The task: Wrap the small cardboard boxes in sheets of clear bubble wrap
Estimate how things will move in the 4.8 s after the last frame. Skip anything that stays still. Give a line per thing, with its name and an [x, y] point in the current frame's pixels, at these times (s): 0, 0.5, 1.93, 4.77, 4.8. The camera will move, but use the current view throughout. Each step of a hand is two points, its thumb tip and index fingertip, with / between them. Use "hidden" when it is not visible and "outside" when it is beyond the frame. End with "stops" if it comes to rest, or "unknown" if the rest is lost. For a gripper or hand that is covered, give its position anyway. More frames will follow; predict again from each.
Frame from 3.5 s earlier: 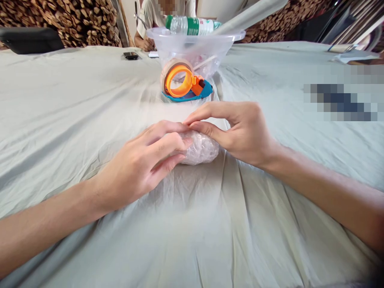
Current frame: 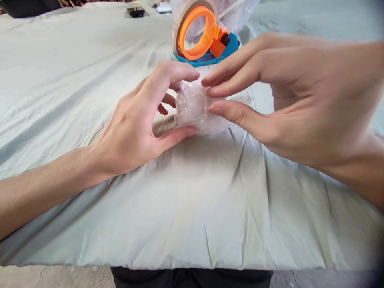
clear bubble wrap sheet: [201, 109] [210, 113] [209, 109] stops
left hand: [199, 130]/[205, 85] [193, 134]/[199, 91] [179, 123]/[195, 92] stops
right hand: [209, 103]/[211, 106] [227, 77]/[229, 91] [237, 66]/[240, 72] unknown

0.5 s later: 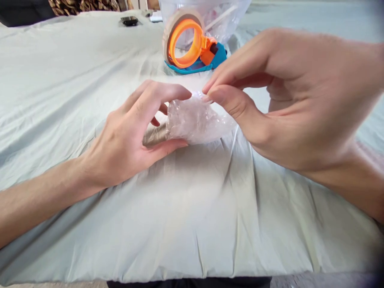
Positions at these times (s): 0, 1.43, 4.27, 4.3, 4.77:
left hand: [184, 139]/[188, 99] [171, 129]/[185, 99] stops
right hand: [212, 86]/[214, 100] [220, 76]/[223, 83] unknown

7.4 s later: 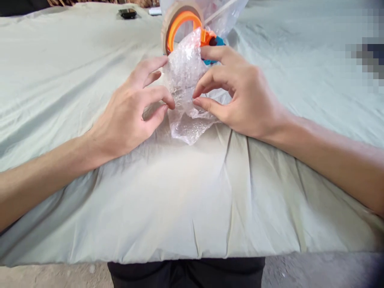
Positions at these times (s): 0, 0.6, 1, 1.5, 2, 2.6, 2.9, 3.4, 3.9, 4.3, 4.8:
clear bubble wrap sheet: [186, 92] [177, 94] [179, 97] [177, 100] [182, 110] [183, 122] [177, 114] [179, 119] [180, 123] [178, 108] [180, 116]
small cardboard box with red label: hidden [182, 78] [179, 84] [182, 83] [191, 92] [202, 88] [208, 92] [232, 111] [218, 105] [210, 103] [212, 100]
left hand: [166, 107]/[173, 107] [160, 98]/[162, 59] [147, 82]/[143, 93] [136, 100]/[152, 48] [159, 100]/[171, 76] [176, 137]/[187, 120] [173, 118]/[177, 92] unknown
right hand: [194, 100]/[193, 101] [207, 92]/[176, 82] [196, 103]/[171, 92] [200, 101]/[179, 65] [193, 110]/[195, 84] [194, 115]/[203, 79] [196, 118]/[212, 82] [180, 137]/[180, 80] unknown

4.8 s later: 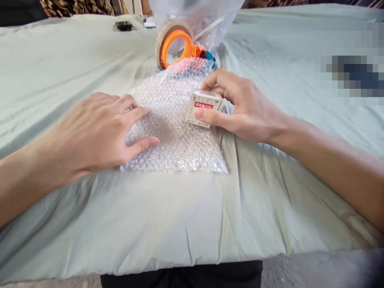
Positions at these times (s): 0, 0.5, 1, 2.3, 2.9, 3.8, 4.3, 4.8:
clear bubble wrap sheet: [174, 124] [173, 122] [164, 125] [182, 133] [186, 137] stops
small cardboard box with red label: [203, 110] [204, 109] [230, 76] [243, 77] [243, 77] [235, 49] [190, 87] [183, 103]
left hand: [155, 134]/[145, 116] [156, 141]/[158, 104] [131, 105]/[154, 107] [148, 126]/[158, 108] [153, 130]/[164, 117] [154, 131]/[161, 106] [155, 132]/[157, 92] [156, 136]/[159, 92]
right hand: [186, 115]/[204, 99] [190, 114]/[195, 97] [213, 88]/[217, 61] [194, 115]/[186, 109] [220, 84]/[221, 57] [215, 71]/[233, 24] [191, 101]/[182, 74] [202, 89]/[191, 78]

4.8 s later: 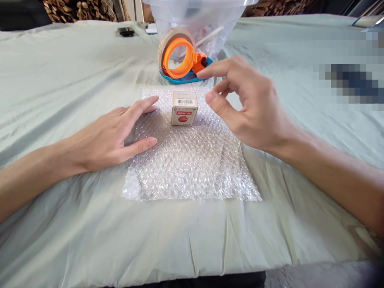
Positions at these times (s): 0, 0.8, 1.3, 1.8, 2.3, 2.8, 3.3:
left hand: [157, 140]/[160, 97] [157, 141]/[161, 102] [158, 141]/[159, 101] [154, 135]/[157, 103] stops
right hand: [203, 95]/[193, 84] [192, 116]/[187, 100] [198, 99]/[192, 93] [207, 82]/[200, 84] [192, 113]/[188, 94] [189, 116]/[189, 96] [186, 114]/[186, 93]

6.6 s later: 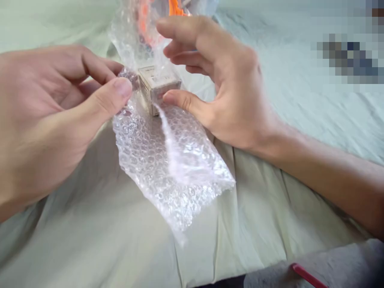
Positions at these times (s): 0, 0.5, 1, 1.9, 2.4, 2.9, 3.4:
clear bubble wrap sheet: [168, 132] [167, 130] [165, 132] [162, 137] [170, 135] [165, 132] [159, 152]
small cardboard box with red label: [160, 88] [155, 92] [157, 97] [158, 95] [160, 94] [162, 95] [159, 100]
right hand: [159, 98]/[147, 47] [176, 84]/[158, 95] [169, 86]/[152, 102] [174, 94]/[154, 94] unknown

